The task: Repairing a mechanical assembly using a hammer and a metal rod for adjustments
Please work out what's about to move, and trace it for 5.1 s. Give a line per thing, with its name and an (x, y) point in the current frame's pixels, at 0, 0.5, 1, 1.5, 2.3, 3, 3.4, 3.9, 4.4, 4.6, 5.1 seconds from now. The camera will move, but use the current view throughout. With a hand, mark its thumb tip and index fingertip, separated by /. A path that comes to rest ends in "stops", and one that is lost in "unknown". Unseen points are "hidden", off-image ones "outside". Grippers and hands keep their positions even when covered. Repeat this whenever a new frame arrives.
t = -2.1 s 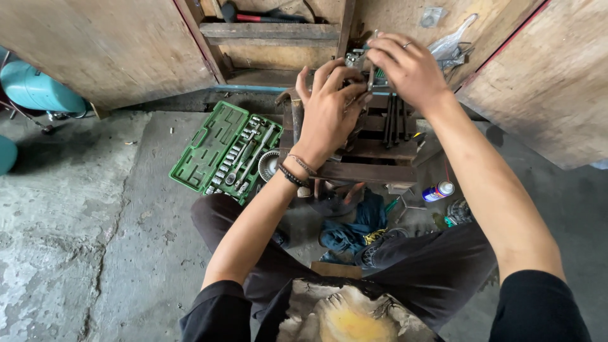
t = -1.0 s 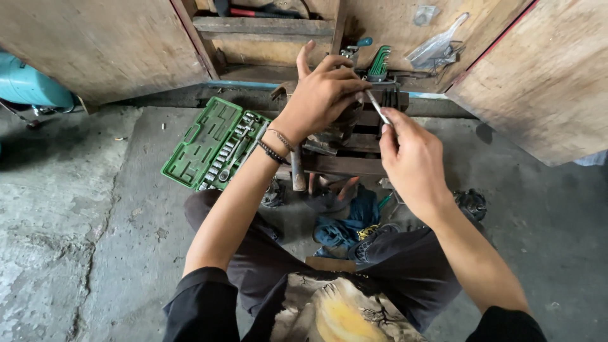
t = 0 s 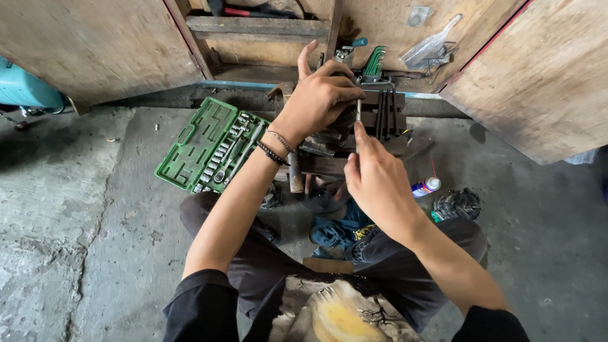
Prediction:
silver L-shaped socket wrench: (358, 112) (358, 120) (379, 80) (348, 58) (335, 57) (344, 58) (345, 56) (365, 58) (379, 112) (368, 123) (363, 127)
left hand: (351, 102)/(363, 94) (349, 102)/(360, 94) (349, 97)/(358, 79) (346, 97)/(356, 89) (348, 101)/(357, 92) (349, 99)/(360, 93) (348, 97)/(357, 89) (363, 86)/(366, 79) (356, 94)/(366, 82) (349, 97)/(364, 86) (349, 99)/(363, 90)
right hand: (354, 157)/(357, 123) (351, 161)/(348, 148) (403, 75)/(401, 65) (352, 45)/(342, 39) (333, 49)/(321, 38) (344, 52)/(340, 33) (346, 48)/(340, 29) (372, 47)/(358, 37) (394, 138)/(391, 141) (371, 159)/(371, 157) (358, 166)/(365, 167)

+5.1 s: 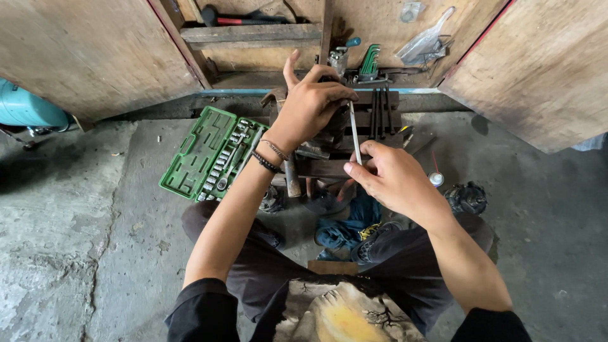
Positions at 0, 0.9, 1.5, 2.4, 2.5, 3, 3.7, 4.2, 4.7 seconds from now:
silver L-shaped socket wrench: (354, 132) (351, 133) (373, 82) (325, 59) (321, 59) (326, 56) (368, 67) (370, 111) (363, 126)
left hand: (340, 104)/(353, 95) (337, 101)/(350, 93) (340, 97)/(350, 76) (340, 103)/(348, 90) (337, 104)/(349, 89) (341, 103)/(349, 91) (340, 92)/(350, 63) (338, 98)/(348, 86) (338, 106)/(351, 93)
right hand: (351, 172)/(359, 172) (349, 170)/(356, 176) (401, 74)/(396, 68) (317, 47)/(315, 33) (313, 47)/(310, 29) (324, 48)/(317, 26) (382, 56)/(390, 43) (392, 139)/(393, 130) (371, 159)/(378, 158)

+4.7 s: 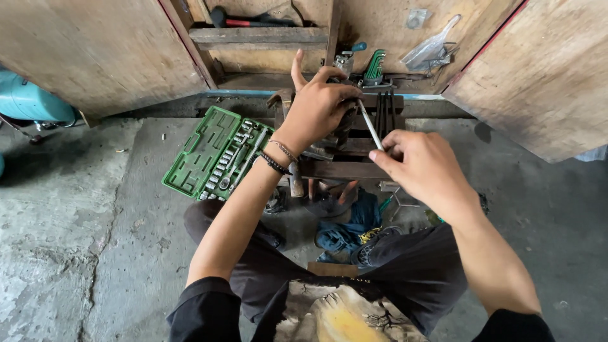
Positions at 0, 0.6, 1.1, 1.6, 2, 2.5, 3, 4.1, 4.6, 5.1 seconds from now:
silver L-shaped socket wrench: (371, 125) (365, 127) (379, 84) (358, 60) (346, 61) (352, 59) (363, 63) (366, 127) (355, 132) (370, 123)
left hand: (346, 105)/(360, 93) (343, 103)/(355, 95) (340, 104)/(355, 87) (344, 98)/(356, 73) (345, 100)/(354, 87) (346, 103)/(354, 89) (357, 96)/(368, 81) (346, 103)/(357, 91) stops
right hand: (378, 158)/(385, 157) (374, 157)/(377, 148) (401, 73)/(397, 62) (368, 44)/(356, 38) (353, 60)/(341, 48) (353, 55)/(346, 45) (357, 46)/(357, 45) (367, 164)/(365, 159) (351, 172)/(350, 159) (382, 157)/(373, 151)

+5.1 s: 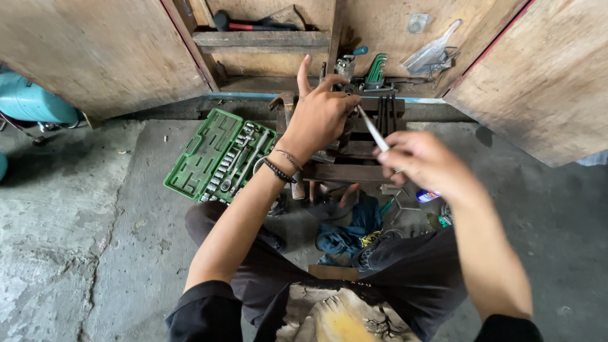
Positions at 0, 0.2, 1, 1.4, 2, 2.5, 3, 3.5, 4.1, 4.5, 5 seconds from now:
silver L-shaped socket wrench: (372, 128) (386, 103) (357, 69) (353, 68) (364, 53) (366, 43) (385, 33) (379, 37) (361, 39) (365, 38) (377, 38)
left hand: (345, 106)/(356, 98) (343, 106)/(355, 98) (344, 106)/(360, 82) (348, 105)/(361, 89) (355, 95)/(370, 73) (356, 93)/(372, 66) (367, 81)/(387, 56) (358, 87)/(377, 65) (347, 88)/(357, 65) (350, 90)/(360, 67) (358, 88)/(372, 66)
right hand: (384, 161)/(375, 156) (411, 111)/(410, 107) (359, 58)/(359, 49) (352, 51)/(350, 42) (370, 30)/(363, 22) (378, 22)/outside (400, 11)/(399, 4) (395, 19)/(390, 10) (377, 15)/(379, 15) (377, 13)/(373, 10) (384, 9)/(382, 4)

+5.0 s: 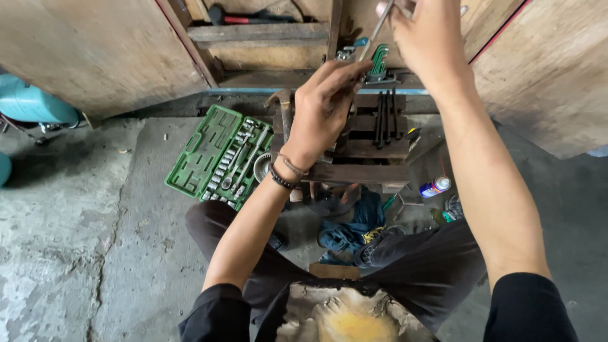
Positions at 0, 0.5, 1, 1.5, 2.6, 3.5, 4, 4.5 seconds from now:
silver L-shaped socket wrench: (376, 31) (372, 25) (376, 20) (359, 23) (350, 19) (404, 108) (390, 153) (393, 163)
long black bolt: hidden hidden hidden (349, 99) (356, 100) (372, 112) (367, 129) (385, 141)
left hand: (357, 86)/(371, 63) (356, 83)/(370, 56) (364, 72)/(381, 44) (352, 73)/(361, 45) (348, 69)/(345, 39) (340, 122)/(339, 109) (351, 149)/(354, 143) (364, 158)/(368, 153)
right hand: outside outside outside (384, 5)/(379, 11) outside/(363, 6) (399, 122)/(398, 113) (411, 161)/(407, 155) (396, 157)/(402, 123)

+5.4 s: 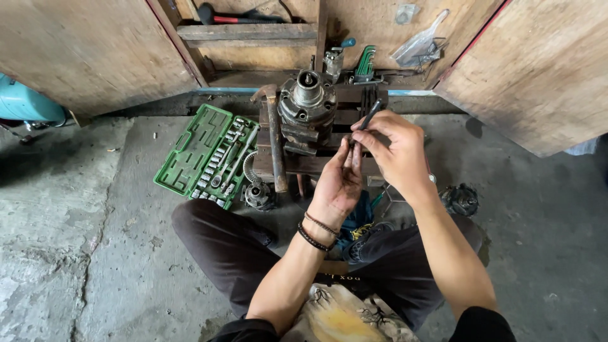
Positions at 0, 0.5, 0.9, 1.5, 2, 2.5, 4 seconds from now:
silver L-shaped socket wrench: (353, 146) (363, 148) (350, 152) (355, 153) (352, 160) (345, 186) (397, 93)
long black bolt: (367, 120) (365, 109) (366, 118) (365, 103) (349, 117) (360, 119) (390, 109)
left hand: (344, 144)/(347, 142) (352, 143)/(357, 136) (348, 143)/(351, 135) (350, 153)/(355, 147) (351, 143)/(356, 135) (359, 144)/(366, 140) (363, 192)/(366, 182)
right hand: (353, 133)/(355, 129) (357, 122)/(358, 117) (347, 144)/(348, 136) (353, 152)/(355, 140) (347, 165)/(345, 156) (351, 191)/(349, 191) (383, 109)/(395, 119)

